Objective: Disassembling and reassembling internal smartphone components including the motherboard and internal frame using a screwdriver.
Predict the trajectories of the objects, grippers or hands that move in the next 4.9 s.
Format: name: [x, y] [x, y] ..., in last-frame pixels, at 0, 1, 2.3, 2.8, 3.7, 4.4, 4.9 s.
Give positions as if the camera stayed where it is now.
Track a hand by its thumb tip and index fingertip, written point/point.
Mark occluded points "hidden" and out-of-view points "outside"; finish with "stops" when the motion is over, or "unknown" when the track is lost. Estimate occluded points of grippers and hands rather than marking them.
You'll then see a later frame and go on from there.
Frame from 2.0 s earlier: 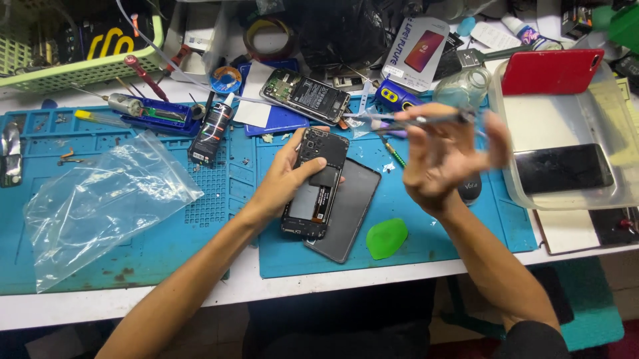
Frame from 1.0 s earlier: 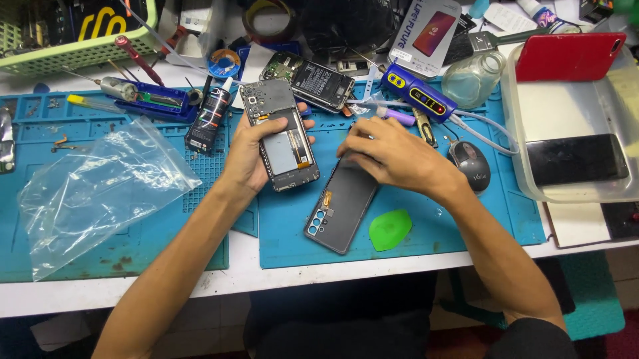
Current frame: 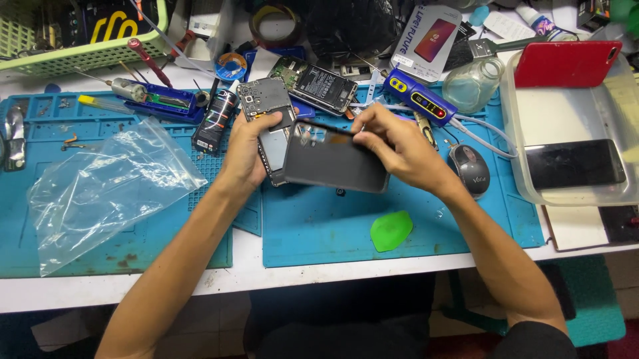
opened smartphone body: [272, 130] [263, 128] [299, 149] [320, 170] [324, 187] [328, 192] [305, 156]
dark phone back cover: [336, 158] [352, 137] [348, 133] stops
small black triple camera lens piece: [340, 191] [340, 191] [341, 141] [324, 140] [328, 145] [334, 145] [347, 180]
left hand: [279, 115]/[271, 99] [261, 119]/[247, 101] [302, 140]/[305, 111] [312, 144]/[324, 116] [317, 136]/[350, 140] [325, 141]/[356, 146] [279, 111]/[308, 107]
right hand: [355, 137]/[351, 134] [374, 134]/[369, 111] [346, 148]/[346, 139] [339, 152]/[331, 153] [344, 139]/[333, 134] [337, 143]/[337, 111] [341, 164]/[330, 151]

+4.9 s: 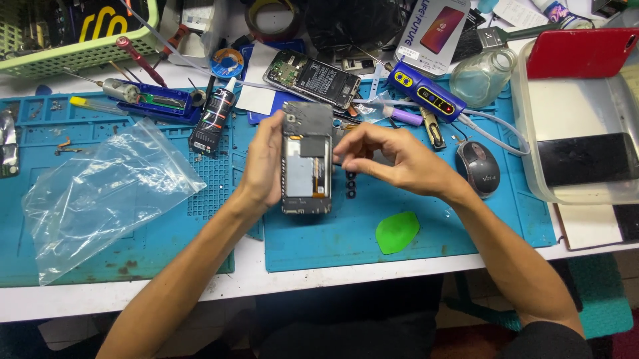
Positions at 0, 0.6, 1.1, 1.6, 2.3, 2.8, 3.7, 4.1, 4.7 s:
opened smartphone body: [307, 159] [274, 135] [285, 123] [332, 143] [331, 146] [340, 149] [348, 154] [346, 152] [344, 150]
dark phone back cover: [353, 142] [349, 142] [369, 127] [331, 183] [315, 174] [317, 181] [322, 190] stops
small black triple camera lens piece: [351, 184] [342, 198] [342, 198] hidden hidden hidden hidden hidden hidden
left hand: [279, 112]/[309, 107] [274, 117]/[268, 94] [271, 114]/[258, 90] [330, 152]/[325, 126] [311, 139]/[313, 116] [310, 152]/[335, 142] [322, 164]/[344, 152] stops
right hand: [345, 168]/[333, 154] [355, 176]/[355, 118] [371, 139]/[363, 121] [325, 190]/[327, 173] [330, 173]/[317, 154] [326, 170]/[324, 142] [326, 172]/[311, 155] [329, 166]/[315, 161] [323, 176]/[318, 166]

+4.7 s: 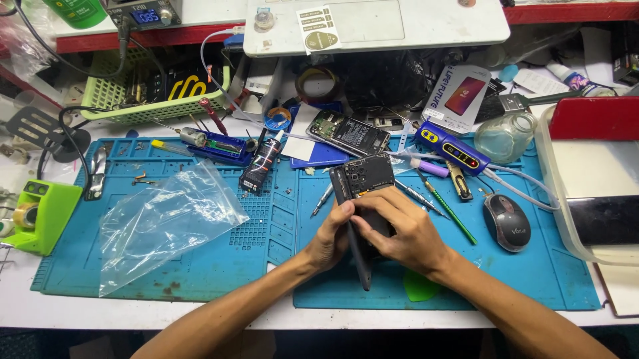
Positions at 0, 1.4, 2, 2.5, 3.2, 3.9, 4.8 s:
left hand: [349, 205]/[370, 198] [347, 199]/[360, 174] [340, 195]/[353, 174] [345, 199]/[360, 177] [345, 200]/[358, 175] [355, 201]/[361, 169] [349, 203]/[363, 186]
right hand: [353, 214]/[350, 205] [362, 201]/[352, 197] [361, 202]/[353, 197] [359, 198]/[356, 192] [357, 199]/[350, 190] [357, 206]/[354, 194] [361, 200]/[359, 186]

